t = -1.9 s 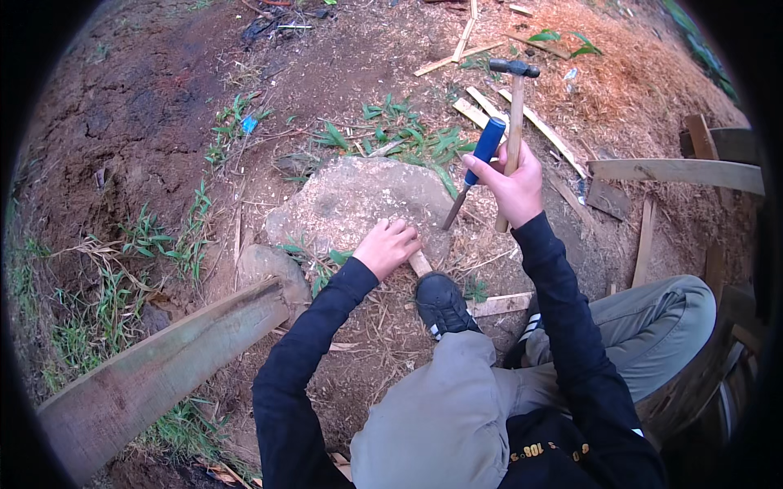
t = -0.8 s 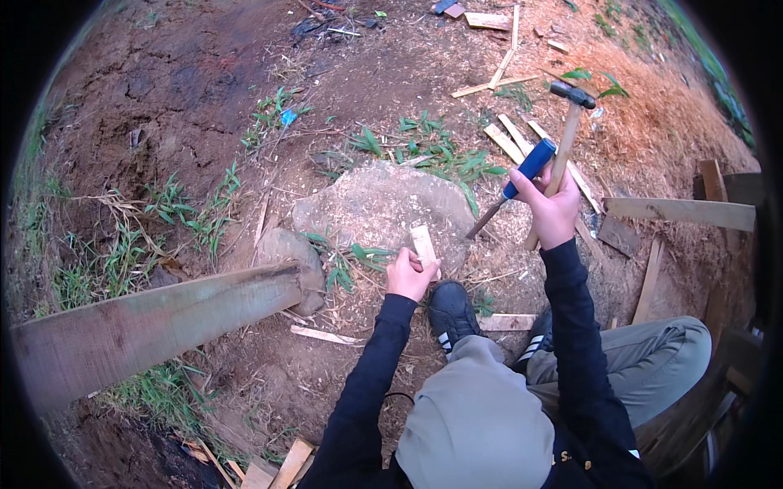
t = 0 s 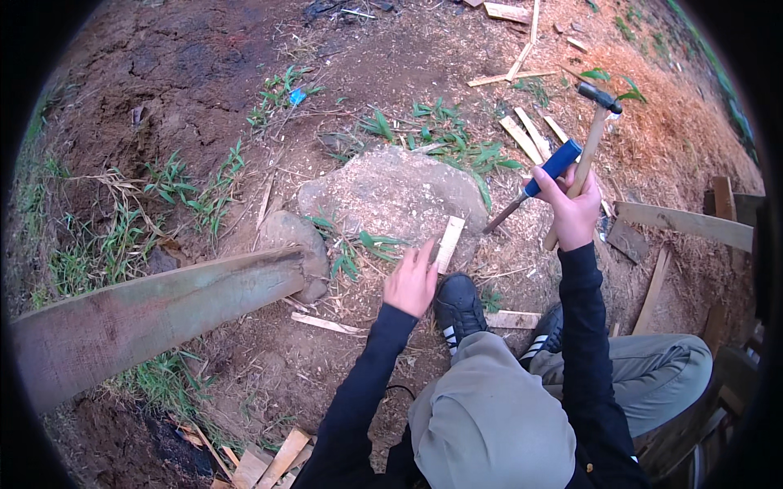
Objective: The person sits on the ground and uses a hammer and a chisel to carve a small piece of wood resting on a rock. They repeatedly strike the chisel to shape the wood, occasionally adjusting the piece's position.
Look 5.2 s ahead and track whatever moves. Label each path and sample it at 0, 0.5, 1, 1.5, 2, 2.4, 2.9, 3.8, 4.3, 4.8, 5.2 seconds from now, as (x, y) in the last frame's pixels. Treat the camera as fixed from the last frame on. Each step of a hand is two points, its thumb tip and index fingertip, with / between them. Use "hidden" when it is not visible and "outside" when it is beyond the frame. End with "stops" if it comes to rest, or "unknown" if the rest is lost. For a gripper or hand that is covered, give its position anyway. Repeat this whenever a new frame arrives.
ball-peen hammer with wooden handle: (592, 144) (567, 140) (464, 129) (428, 154) (469, 162) (469, 159) (472, 154) (472, 156) (466, 160) stops
blue-handled chisel: (537, 182) (520, 189) (447, 192) (395, 216) (385, 222) (381, 225) (369, 245) (370, 231) (377, 237) (379, 247) (380, 236)
left hand: (437, 271)/(433, 245) (446, 237)/(435, 219) (418, 198)/(419, 184) (400, 203)/(403, 197) (372, 213)/(381, 204) (376, 197)/(370, 204) (361, 221)/(367, 238) (337, 220)/(356, 218) (345, 224)/(363, 228) (356, 240)/(368, 238) (367, 208)/(376, 225)
right hand: (541, 171)/(567, 180) (518, 181)/(547, 185) (439, 200)/(463, 182) (421, 223)/(445, 204) (486, 213)/(509, 205) (486, 211)/(508, 208) (486, 207)/(509, 204) (484, 206)/(509, 203) (480, 209)/(504, 204) (483, 210)/(507, 206) (484, 205)/(503, 204)

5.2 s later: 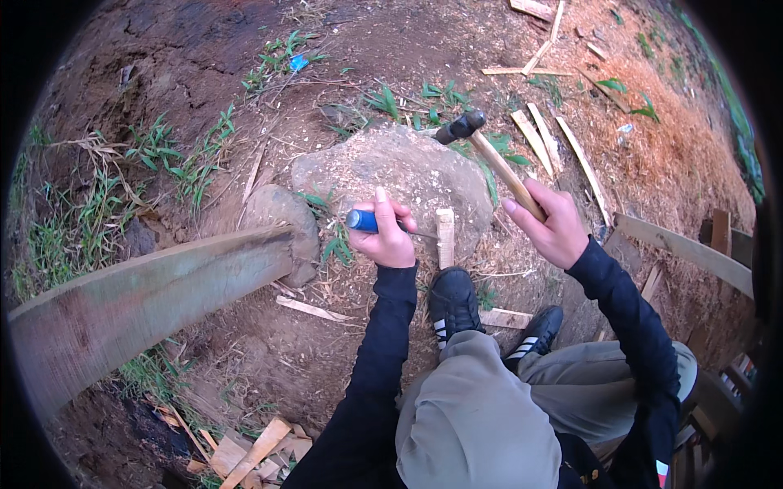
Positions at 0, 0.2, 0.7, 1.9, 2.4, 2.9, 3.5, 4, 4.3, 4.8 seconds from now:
ball-peen hammer with wooden handle: (493, 159) (489, 160) (488, 164) (424, 188) (427, 193) (480, 170) (412, 188) (410, 198) (412, 210) (416, 185)
blue-handled chisel: (389, 225) (383, 220) (381, 233) (375, 242) (381, 248) (381, 248) (381, 252) (380, 255) (384, 247) (391, 235)
left hand: (378, 192)/(385, 212) (373, 188)/(381, 209) (371, 207)/(375, 227) (370, 218)/(373, 237) (376, 223)/(379, 239) (377, 224)/(380, 239) (376, 228)/(380, 247) (377, 234)/(379, 251) (382, 221)/(386, 239) (395, 207)/(396, 228)
right hand: (508, 207)/(525, 209) (507, 210)/(523, 207) (506, 212)/(522, 211) (443, 232)/(452, 216) (447, 237)/(454, 218) (494, 208)/(513, 205) (468, 215)/(485, 200) (467, 227)/(485, 211) (468, 228)/(490, 212) (482, 216)/(509, 202)

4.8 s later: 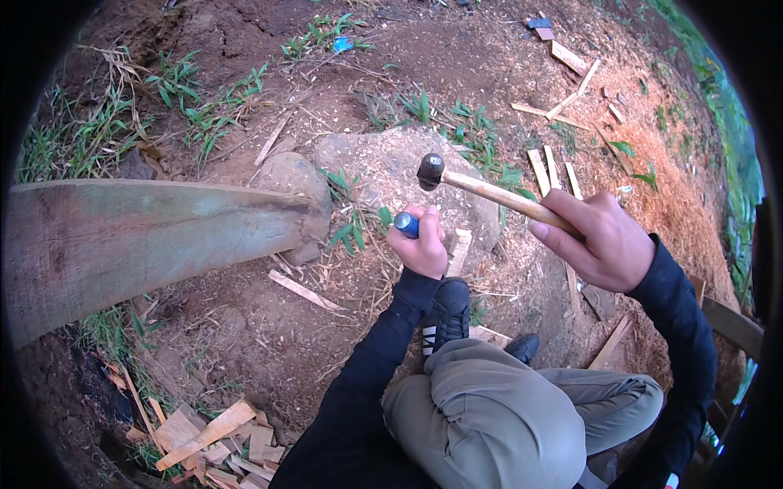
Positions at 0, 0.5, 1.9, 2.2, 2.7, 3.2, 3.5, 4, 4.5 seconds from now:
ball-peen hammer with wooden handle: (487, 191) (491, 186) (490, 186) (461, 154) (455, 90) (483, 140) (491, 153) (492, 160) (494, 165)
blue-handled chisel: (418, 232) (418, 231) (429, 226) (433, 228) (432, 224) (429, 231) stops
left hand: (429, 207)/(425, 227) (429, 206)/(427, 226) (445, 204)/(441, 220) (448, 207)/(445, 223) (448, 206)/(445, 223) (442, 208)/(438, 226) (439, 211)/(433, 228) stops
right hand: (541, 231)/(560, 226) (551, 233)/(568, 224) (551, 227)/(566, 219) (542, 217)/(564, 207) (552, 184)/(569, 188) (563, 207)/(584, 216) (568, 214)/(589, 225) (566, 219)/(586, 230) (566, 223)/(588, 232)

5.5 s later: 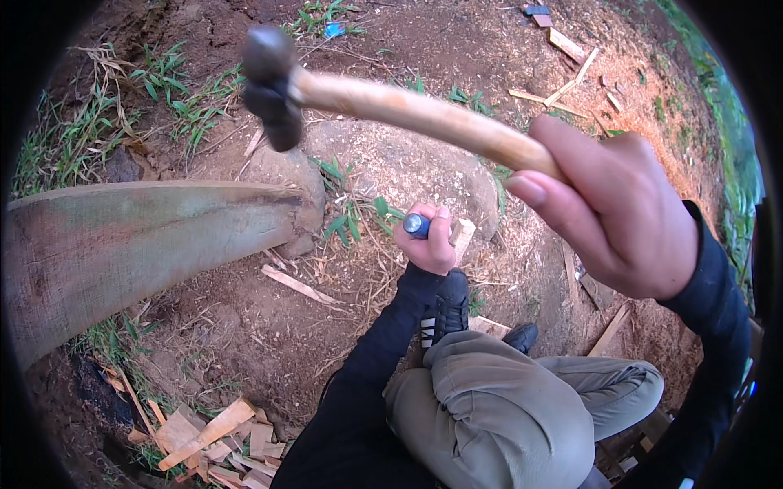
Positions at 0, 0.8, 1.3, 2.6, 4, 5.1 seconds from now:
ball-peen hammer with wooden handle: (404, 110) (485, 128) (601, 31) (598, 49) (645, 45) (546, 144)
blue-handled chisel: (423, 231) (453, 214) (442, 209) (462, 180) stops
left hand: (443, 209)/(439, 226) (467, 198)/(461, 214) (463, 192)/(459, 206) (477, 166)/(473, 179) (482, 169)/(475, 183) (489, 183)/(477, 186)
right hand: (517, 207)/(549, 194) (564, 170)/(588, 176) (621, 127)/(612, 129) (601, 104)/(589, 73) (630, 83)/(612, 46) (591, 193)/(593, 206)

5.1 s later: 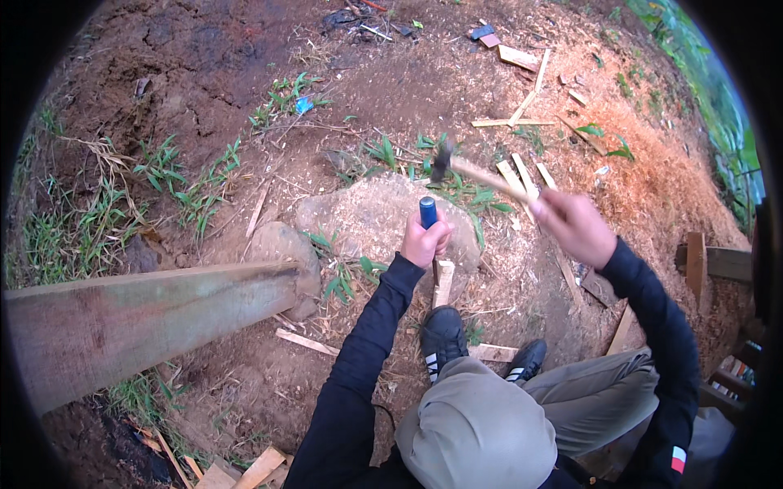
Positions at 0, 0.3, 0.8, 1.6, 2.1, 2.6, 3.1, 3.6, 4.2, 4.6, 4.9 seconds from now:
ball-peen hammer with wooden handle: (483, 176) (477, 182) (470, 119) (482, 112) (487, 115) (481, 115) (381, 131) (389, 141) (416, 148) (444, 142) (459, 182)
blue-handled chisel: (431, 227) (438, 227) (414, 230) (393, 241) (394, 247) (401, 247) (402, 246) (407, 243) (417, 240) (422, 233) (426, 234)
left hand: (450, 223)/(439, 230) (457, 226)/(449, 234) (425, 212)/(416, 220) (395, 222)/(386, 235) (399, 231)/(392, 241) (408, 234)/(400, 245) (413, 234)/(405, 246) (422, 233)/(415, 243) (433, 231)/(426, 240) (440, 226)/(430, 237) (445, 224)/(436, 234)
right hand: (534, 206)/(544, 216) (522, 187)/(546, 197) (527, 151)/(545, 169) (538, 151)/(559, 178) (543, 156)/(565, 181) (537, 158)/(557, 185) (457, 154)/(477, 158) (457, 171)/(476, 172) (481, 152)/(508, 157) (503, 164)/(531, 171) (512, 193)/(534, 204)

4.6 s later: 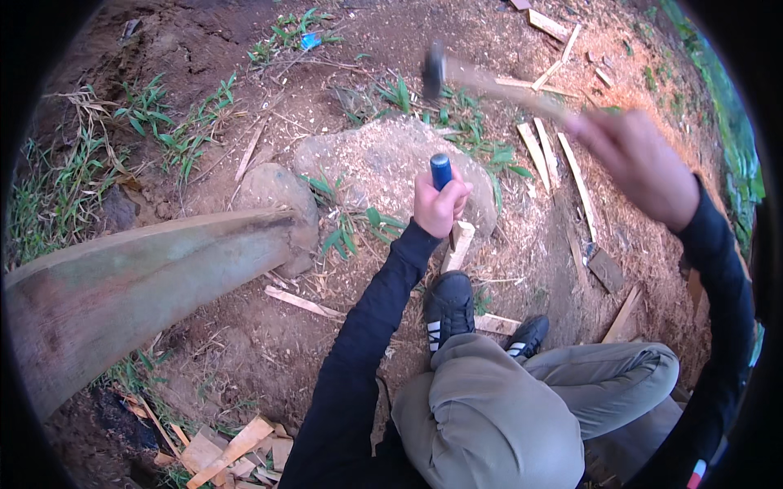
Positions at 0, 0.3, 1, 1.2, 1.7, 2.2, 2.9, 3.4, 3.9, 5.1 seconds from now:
ball-peen hammer with wooden handle: (499, 88) (504, 138) (513, 138) (552, 26) (571, 36) (506, 146) (510, 90) (502, 137) (560, 102) (446, 175)
blue-handled chisel: (444, 189) (448, 191) (462, 185) (462, 181) (457, 181) (455, 187) (457, 185) (455, 187) (398, 200) (400, 236)
left hand: (466, 184)/(454, 195) (471, 183)/(460, 192) (483, 179)/(477, 187) (481, 177)/(473, 182) (477, 178)/(469, 185) (476, 182)/(468, 189) (479, 181)/(470, 190) (475, 184)/(467, 191) (402, 175)/(393, 191) (397, 214)/(392, 229)
right hand: (572, 129)/(592, 145) (567, 163)/(583, 180) (578, 167)/(576, 169) (609, 88)/(616, 118) (590, 122)/(587, 110) (559, 174)/(578, 187) (579, 141)/(581, 136) (558, 159)/(580, 177) (605, 160)/(613, 194) (450, 240)/(470, 224)

